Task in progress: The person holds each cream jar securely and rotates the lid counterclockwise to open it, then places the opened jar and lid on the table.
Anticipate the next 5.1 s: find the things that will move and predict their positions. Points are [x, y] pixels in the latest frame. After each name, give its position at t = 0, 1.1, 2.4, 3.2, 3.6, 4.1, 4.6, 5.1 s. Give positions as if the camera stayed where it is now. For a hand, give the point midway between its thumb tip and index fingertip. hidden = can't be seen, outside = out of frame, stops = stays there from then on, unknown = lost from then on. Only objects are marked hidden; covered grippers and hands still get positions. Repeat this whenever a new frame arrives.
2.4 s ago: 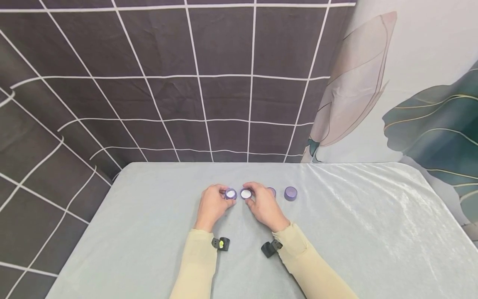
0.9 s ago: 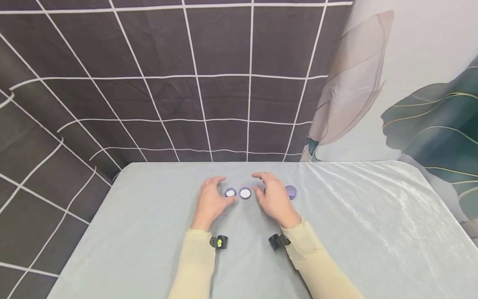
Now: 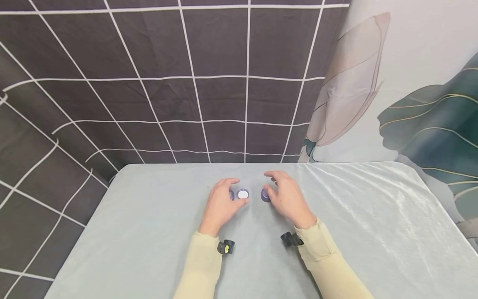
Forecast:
small purple cream jar with lid: [267, 195] [267, 195] [265, 193] [263, 193] [260, 191] stops
left hand: [246, 190] [267, 194] [270, 197] [269, 196] [267, 193] [264, 191] stops

